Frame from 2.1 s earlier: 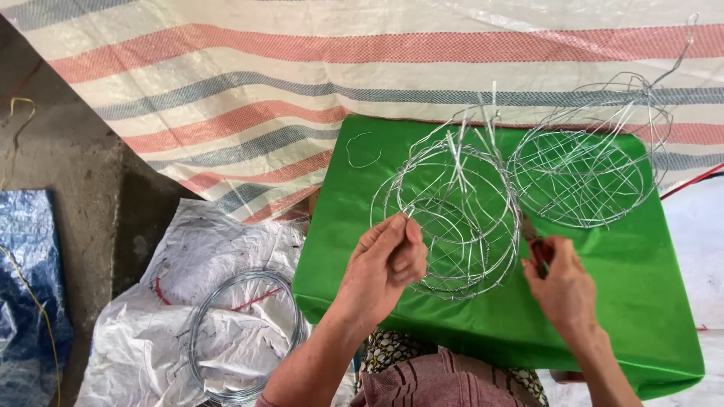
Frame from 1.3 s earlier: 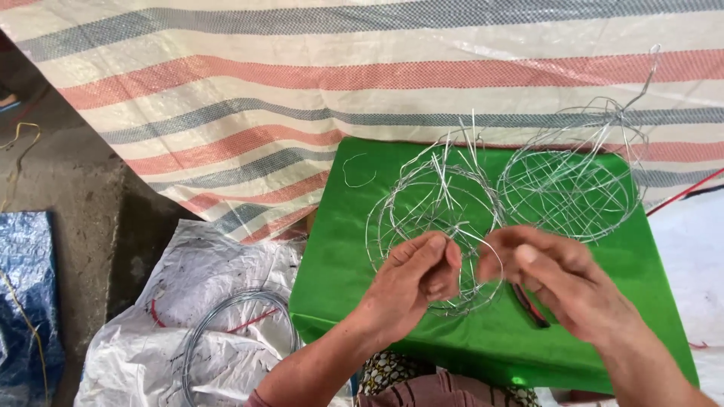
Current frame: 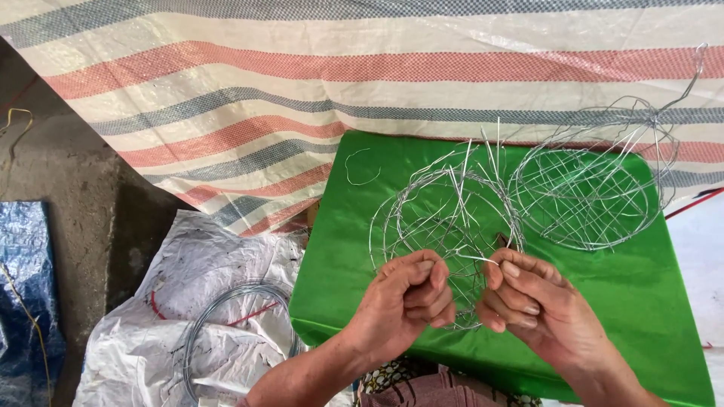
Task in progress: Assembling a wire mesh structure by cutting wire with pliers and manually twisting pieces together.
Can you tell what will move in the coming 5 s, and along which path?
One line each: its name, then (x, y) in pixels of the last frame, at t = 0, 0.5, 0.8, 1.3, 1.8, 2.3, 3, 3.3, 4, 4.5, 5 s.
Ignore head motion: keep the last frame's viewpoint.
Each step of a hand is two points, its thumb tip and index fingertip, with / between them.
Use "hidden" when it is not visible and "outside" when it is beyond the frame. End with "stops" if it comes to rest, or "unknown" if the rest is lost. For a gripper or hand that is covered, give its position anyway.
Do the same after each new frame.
short curved wire piece: (469, 257) (499, 233) (486, 238) (468, 255) (475, 264) (476, 262) (462, 263) (464, 252) (488, 258) (490, 243) (465, 200)
left hand: (433, 265)/(436, 286) (443, 261)/(464, 268) (433, 263)/(456, 262) (436, 278)/(462, 280) (448, 281)/(477, 297) (444, 278)/(468, 296) (426, 281)/(453, 293) (421, 265)/(449, 274) (448, 256)/(477, 271) (452, 250)/(486, 260) (398, 216)/(408, 209)
right hand: (500, 270)/(489, 284) (522, 271)/(498, 260) (509, 269)/(491, 265) (463, 356)/(508, 249) (467, 347)/(491, 247) (459, 355)/(493, 262) (573, 262)/(584, 253) (582, 294)/(578, 275) (524, 298)/(527, 281) (529, 291)/(522, 288) (532, 237)/(521, 228)

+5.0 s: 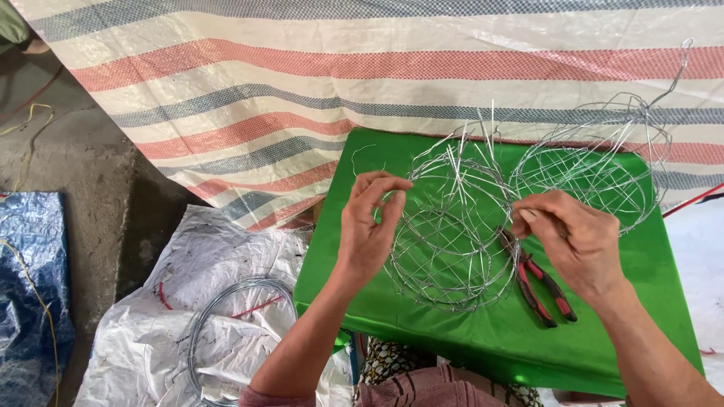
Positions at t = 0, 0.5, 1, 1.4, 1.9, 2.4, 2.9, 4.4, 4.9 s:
short curved wire piece: (464, 181) (458, 187) (460, 191) (463, 189) (460, 202) (455, 207) (455, 210) stops
left hand: (401, 195)/(410, 190) (418, 194)/(434, 195) (421, 199)/(443, 202) (429, 188)/(442, 188) (430, 188)/(437, 198) (428, 183)/(439, 197) (426, 186)/(435, 204) (427, 188)/(438, 203) (428, 195)/(440, 196)
right hand: (526, 217)/(516, 208) (499, 186)/(492, 199) (491, 178)/(485, 189) (498, 179)/(487, 192) (492, 187)/(483, 199) (481, 193)/(477, 206) (478, 192)/(479, 204) (477, 200)/(483, 205) (485, 206)/(480, 206)

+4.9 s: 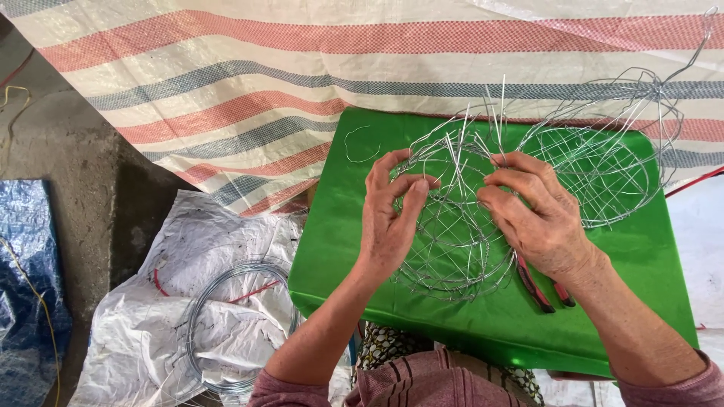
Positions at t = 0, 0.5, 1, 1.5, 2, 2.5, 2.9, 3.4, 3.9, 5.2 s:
short curved wire piece: (458, 200) (460, 201) (466, 199) (466, 201) (465, 201) (465, 200) (463, 201) (462, 202) (468, 203) (482, 175)
left hand: (424, 184)/(437, 184) (422, 189)/(438, 184) (430, 181)/(443, 188) (439, 176)/(453, 183) (433, 176)/(445, 191) (431, 178)/(443, 193) (423, 188)/(425, 180) (469, 299)/(474, 252) (466, 226)/(445, 173) (429, 183)/(432, 206)
right hand: (484, 195)/(479, 195) (487, 195)/(482, 194) (493, 195)/(490, 189) (493, 198)/(490, 194) (493, 197)/(487, 193) (497, 198)/(489, 193) (497, 198)/(489, 196) (492, 197)/(488, 197) (500, 201)/(493, 198) (538, 174)/(536, 161)

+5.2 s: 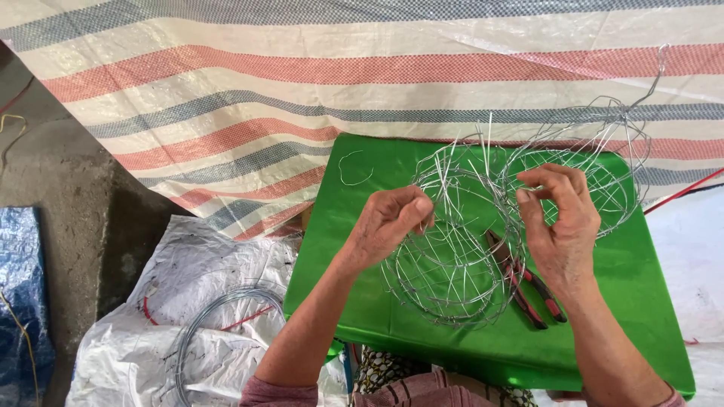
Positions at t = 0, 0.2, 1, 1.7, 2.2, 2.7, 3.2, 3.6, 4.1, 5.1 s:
red and black pliers: (517, 272) (517, 272) (517, 272) (517, 272) (517, 272) (517, 272) (517, 272) (517, 272) (525, 269) (479, 392)
short curved wire piece: (473, 193) (479, 198) (473, 220) (468, 196) (461, 204) (467, 206) (518, 242) (492, 263) (461, 257) (352, 207)
left hand: (424, 201)/(427, 224) (417, 194)/(441, 209) (425, 204)/(427, 190) (422, 208)/(431, 203) (418, 208)/(428, 207) (425, 209)/(434, 206) (475, 260)/(481, 225) (446, 274)/(461, 285) (433, 275)/(451, 280) (373, 274)/(375, 268)
right hand: (524, 192)/(521, 180) (533, 199)/(533, 183) (535, 249)/(528, 234) (506, 238)/(499, 221) (494, 241)/(492, 226) (489, 245)/(484, 239) (566, 293)/(544, 282) (579, 254)/(577, 246) (517, 292)/(532, 266) (515, 389)/(453, 349)

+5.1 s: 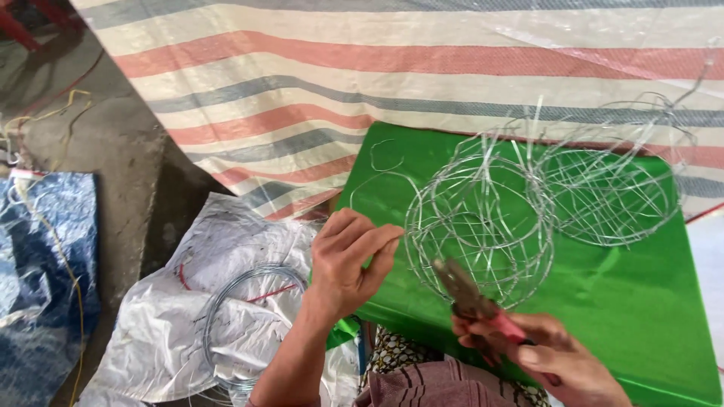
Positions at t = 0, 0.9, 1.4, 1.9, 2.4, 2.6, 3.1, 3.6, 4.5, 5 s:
red and black pliers: (484, 313) (445, 285) (440, 285) (441, 288) (443, 290) (444, 290) (447, 286) (446, 288) (442, 289) (448, 286)
short curved wire piece: (382, 175) (398, 218) (398, 224) (394, 220) (396, 220) (396, 220) (413, 230) stops
left hand: (397, 239)/(399, 235) (384, 242)/(394, 253) (389, 247)/(392, 262) (381, 245)/(382, 261) (386, 247)/(388, 261) (386, 248)/(388, 261) (398, 245)/(401, 258) (398, 239)/(406, 258) (400, 244)/(403, 264) (408, 239)/(410, 263)
right hand: (523, 359)/(467, 322) (476, 332)/(439, 299) (472, 330)/(434, 303) (469, 331)/(435, 311) (467, 332)/(438, 315) (467, 335)/(439, 320) (476, 334)/(442, 320) (467, 328)/(439, 308) (464, 326)/(432, 309) (471, 323)/(440, 305)

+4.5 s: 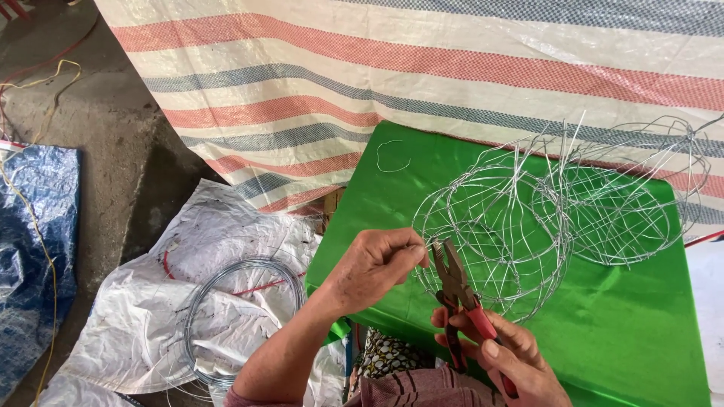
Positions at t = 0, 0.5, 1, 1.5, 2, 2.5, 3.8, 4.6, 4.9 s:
red and black pliers: (464, 301) (469, 298) (472, 301) (471, 304) (481, 305) (492, 288) (517, 287) (519, 293) (517, 295)
short curved wire piece: (433, 240) (439, 238) (440, 237) (437, 235) (425, 207) (441, 222) (429, 181) (434, 171) (426, 170)
left hand: (422, 251)/(423, 272) (431, 247)/(432, 272) (431, 248)/(422, 272) (427, 245)/(414, 270) (402, 215)/(415, 236) (422, 239)/(432, 262) (412, 203)/(427, 215) (412, 196)/(429, 201) (408, 208)/(425, 209)
right hand: (485, 341)/(450, 320) (492, 338)/(458, 317) (485, 346)/(463, 320) (483, 351)/(464, 327) (508, 348)/(473, 335) (517, 333)/(482, 323) (540, 331)/(509, 323) (535, 334)/(510, 319) (536, 339)/(508, 311)

